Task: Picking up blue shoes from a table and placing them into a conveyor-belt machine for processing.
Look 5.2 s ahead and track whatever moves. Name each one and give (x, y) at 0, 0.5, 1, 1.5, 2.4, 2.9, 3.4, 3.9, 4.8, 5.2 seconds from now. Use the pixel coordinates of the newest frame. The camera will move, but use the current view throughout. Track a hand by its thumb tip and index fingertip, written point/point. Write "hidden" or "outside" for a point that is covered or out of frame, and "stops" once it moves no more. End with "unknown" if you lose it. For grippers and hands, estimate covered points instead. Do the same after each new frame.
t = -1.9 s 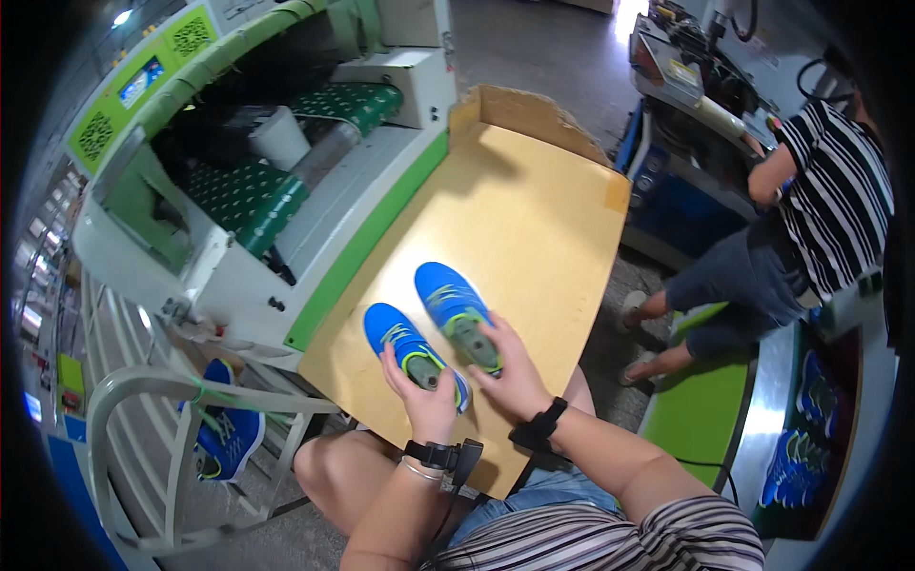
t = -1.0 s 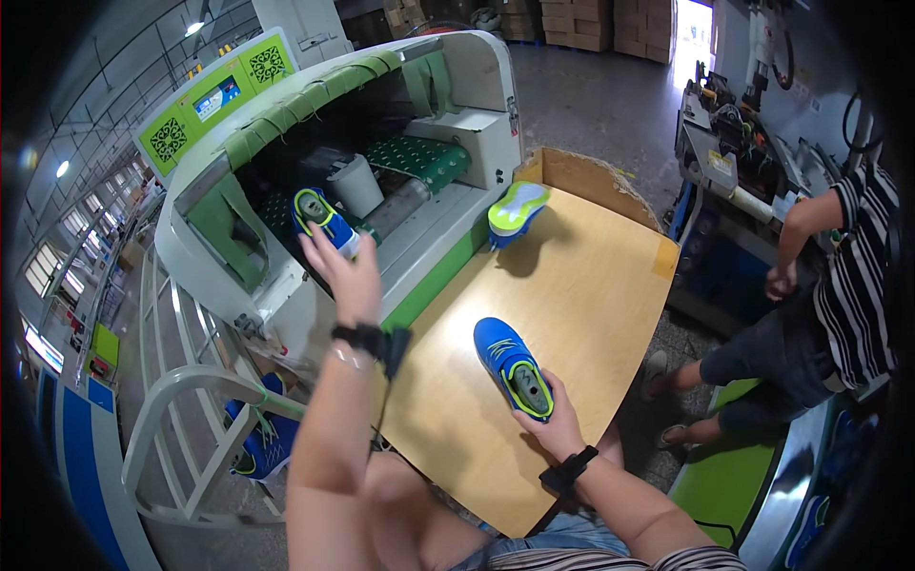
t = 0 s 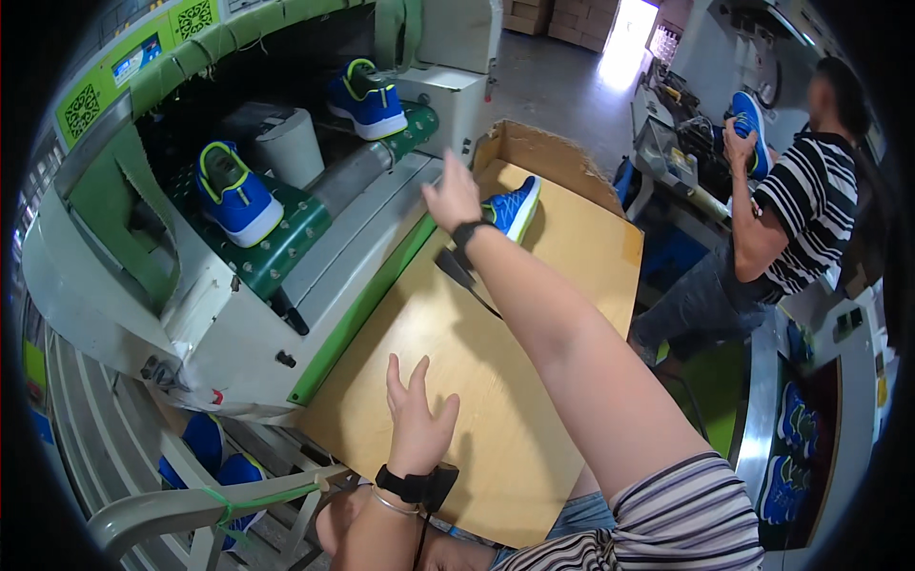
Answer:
blue sneaker with lime trim: (512, 211) (564, 247) (515, 435) (512, 436) (502, 429) (494, 424) (495, 429) (501, 446) stops
blue sneaker with lime trim: hidden hidden hidden (732, 181) (732, 181) (538, 272) (522, 318) (540, 407) (532, 401) (531, 398)
left hand: (454, 401)/(425, 362) (457, 399)/(431, 360) (476, 395)/(468, 373) (476, 397)/(470, 379) (485, 404)/(476, 385) (499, 412)/(486, 389) (481, 403)/(475, 384) (494, 416)/(485, 403) (517, 429)/(495, 402) (518, 430)/(496, 403)
right hand: (425, 189)/(454, 145) (554, 272)/(577, 242) (512, 462)/(516, 408) (507, 462)/(516, 409) (506, 330)/(497, 284) (532, 291)/(568, 260) (526, 325)/(518, 277) (537, 412)/(529, 368) (540, 408)/(539, 365) (541, 409)/(540, 366)

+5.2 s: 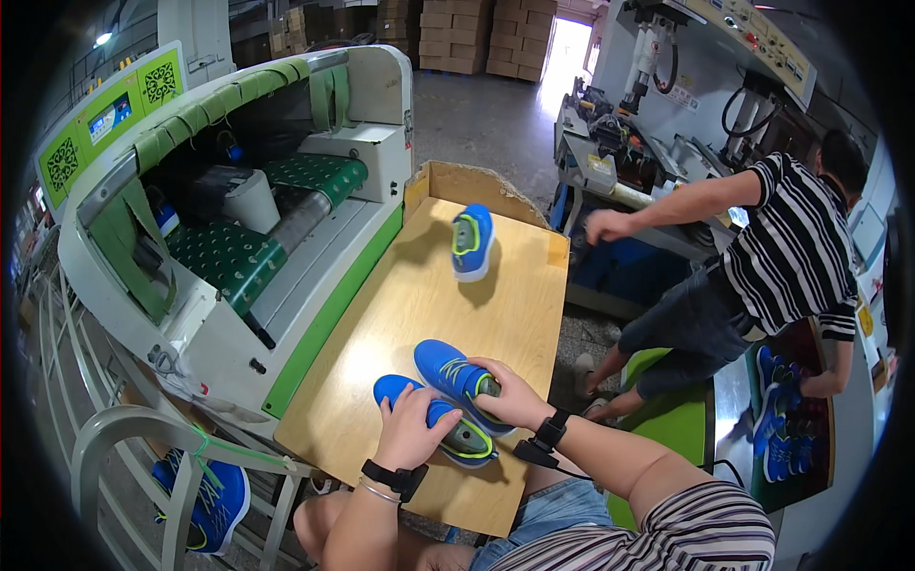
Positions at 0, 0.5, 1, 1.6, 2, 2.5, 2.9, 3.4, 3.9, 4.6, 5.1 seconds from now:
blue sneaker with lime trim: (435, 421) (433, 419) (437, 420) (432, 427) (432, 456) (431, 456) (431, 456) (430, 457) (439, 459) stops
blue sneaker with lime trim: (463, 385) (465, 419) stops
blue sneaker with lime trim: (472, 241) (472, 241) (446, 268) (493, 358) (485, 383) stops
blue sneaker with lime trim: hidden hidden (415, 230) (415, 230) (415, 230) (415, 230) (415, 230) (415, 230) (415, 230) (446, 227) (427, 267)
left hand: (459, 416)/(438, 398) (459, 416)/(438, 401) (466, 424)/(452, 405) (459, 423)/(441, 412) (469, 454)/(452, 440) (470, 455)/(453, 438) (469, 455)/(451, 438) (469, 454)/(452, 440) (378, 367)/(395, 372) (403, 365)/(408, 365) (378, 347)/(392, 343)
right hand: (479, 398)/(472, 361) (469, 363)/(467, 351) (436, 283)/(456, 239) (513, 382)/(497, 332) (496, 397)/(502, 355) (502, 392)/(509, 356) (502, 392)/(509, 356) (503, 388)/(508, 357) (439, 270)/(435, 249) (457, 234)/(468, 226) (470, 265)/(466, 266)

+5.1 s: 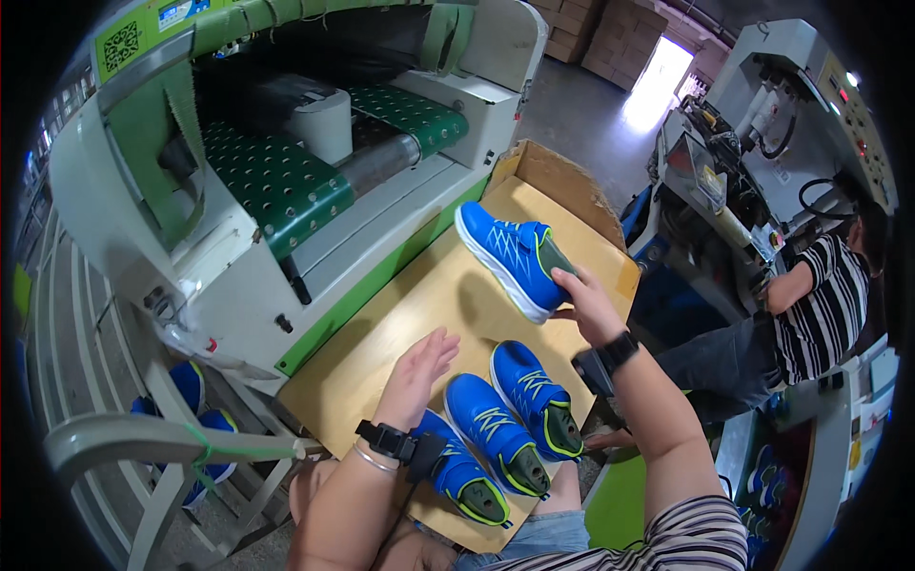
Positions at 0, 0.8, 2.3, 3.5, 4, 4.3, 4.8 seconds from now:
blue sneaker with lime trim: (535, 398) (535, 401) (438, 67) (366, 100) stops
blue sneaker with lime trim: (512, 260) (384, 368) (225, 133) stops
blue sneaker with lime trim: hidden hidden (491, 237) (516, 320) (541, 408) stops
blue sneaker with lime trim: hidden hidden (783, 171) (783, 171) (783, 171) (783, 171) (532, 316)
left hand: (432, 336)/(444, 329) (345, 368)/(409, 340) (402, 321)/(419, 306) (401, 332)/(421, 319) (426, 346)/(441, 331) stops
right hand: (556, 270)/(547, 267) (552, 432)/(572, 389) (465, 102)/(479, 58) (529, 321)/(520, 289) (555, 423)/(544, 390) (555, 424)/(544, 391) (542, 358)/(546, 338)

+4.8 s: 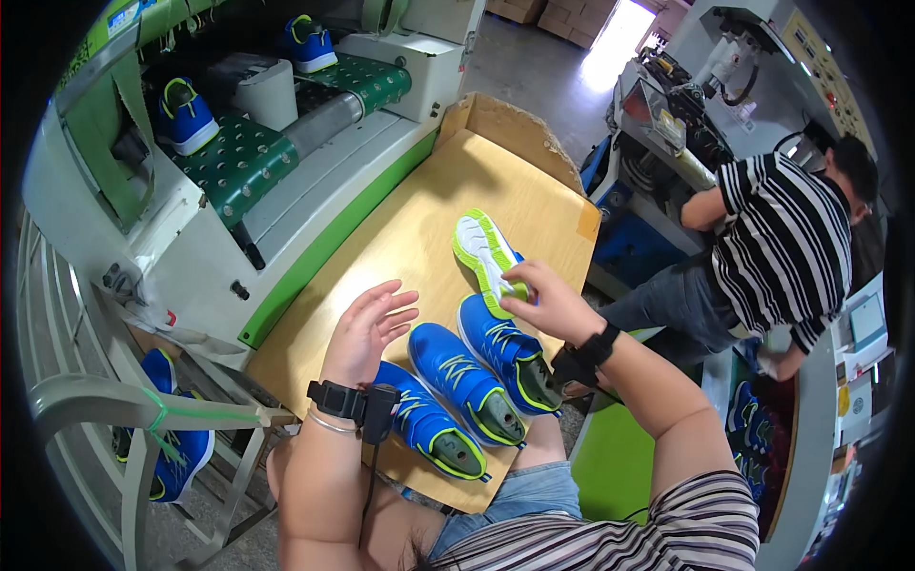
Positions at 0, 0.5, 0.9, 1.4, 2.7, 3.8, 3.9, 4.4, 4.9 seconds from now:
blue sneaker with lime trim: (509, 354) (509, 354) (509, 354) (508, 354) (276, 19) stops
blue sneaker with lime trim: (489, 260) (497, 263) (372, 270) (209, 149) (162, 99) stops
blue sneaker with lime trim: hidden hidden hidden hidden (672, 225) (467, 220) (469, 222) (244, 163) (231, 171)
left hand: (382, 296)/(399, 283) (388, 291)/(402, 280) (410, 295)/(442, 277) (233, 184)/(275, 161) (374, 300)/(373, 287) (392, 297)/(395, 283) (387, 296)/(391, 282) (290, 276)/(309, 235) (257, 280)/(276, 229)
right hand: (504, 302)/(507, 283) (506, 281)/(513, 252) (448, 400)/(427, 321) (531, 394)/(545, 359) (450, 376)/(436, 344) (479, 208)/(514, 190) (480, 212)/(510, 195) (281, 183)/(292, 108) (494, 433)/(507, 368)

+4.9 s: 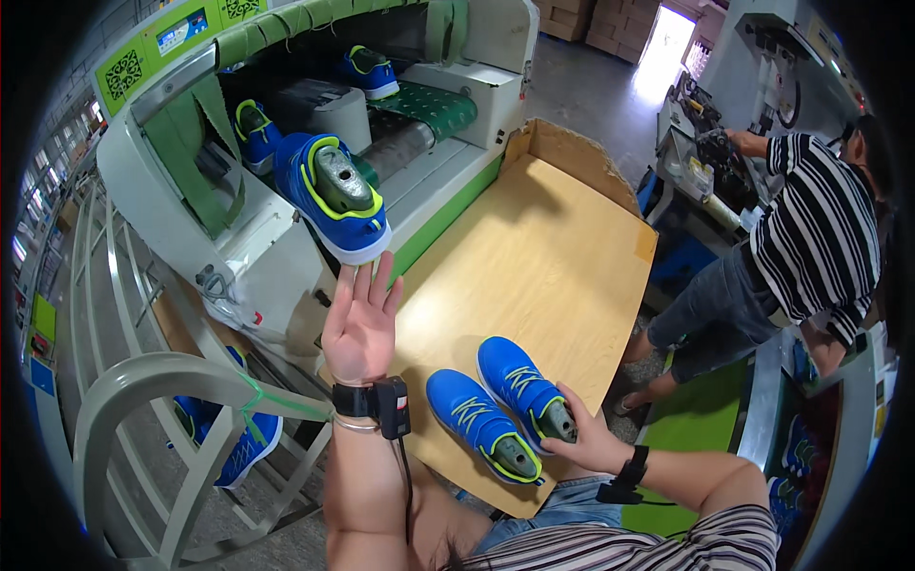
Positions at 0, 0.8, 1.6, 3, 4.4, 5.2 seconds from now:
blue sneaker with lime trim: (526, 393) (408, 87) (345, 63) stops
blue sneaker with lime trim: (332, 196) (242, 137) stops
blue sneaker with lime trim: (768, 140) (768, 140) (588, 237) (324, 243) (289, 157) (289, 157)
left hand: (340, 291)/(356, 248) (376, 298)/(374, 248) (420, 311)/(411, 292) (328, 296)/(396, 262) (407, 289)/(418, 271) (457, 306)/(462, 299)
right hand: (542, 442)/(557, 383) (436, 134)/(430, 96) (593, 243)/(622, 221) (442, 383)/(453, 302) (477, 329)/(461, 292) (499, 341)/(493, 297)

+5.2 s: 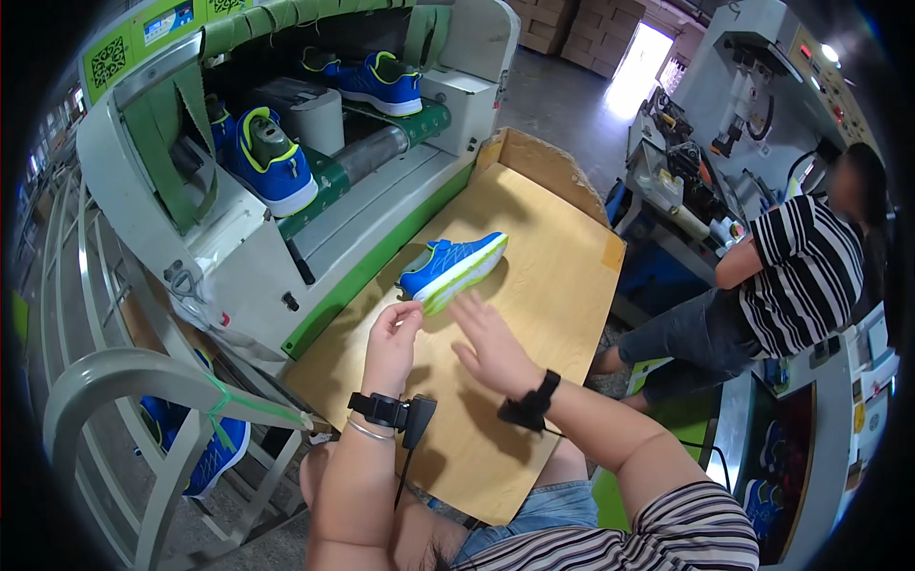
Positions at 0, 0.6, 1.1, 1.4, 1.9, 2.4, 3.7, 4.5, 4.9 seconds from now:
blue sneaker with lime trim: (452, 271) (489, 304) (425, 369) (446, 423) (453, 418) (448, 421) stops
left hand: (417, 313)/(422, 307) (423, 320)/(418, 307) (367, 317)/(366, 307) (386, 348)/(384, 346) (366, 339)/(368, 336) (346, 335)/(355, 341) (383, 358)/(373, 348) (375, 349)/(365, 345) (377, 352)/(366, 344)
right hand: (457, 348)/(453, 306) (484, 297)/(513, 278) (424, 398)/(410, 367) (442, 450)/(422, 415) (439, 446)/(422, 412) (442, 445)/(426, 409) (451, 445)/(437, 414) stops

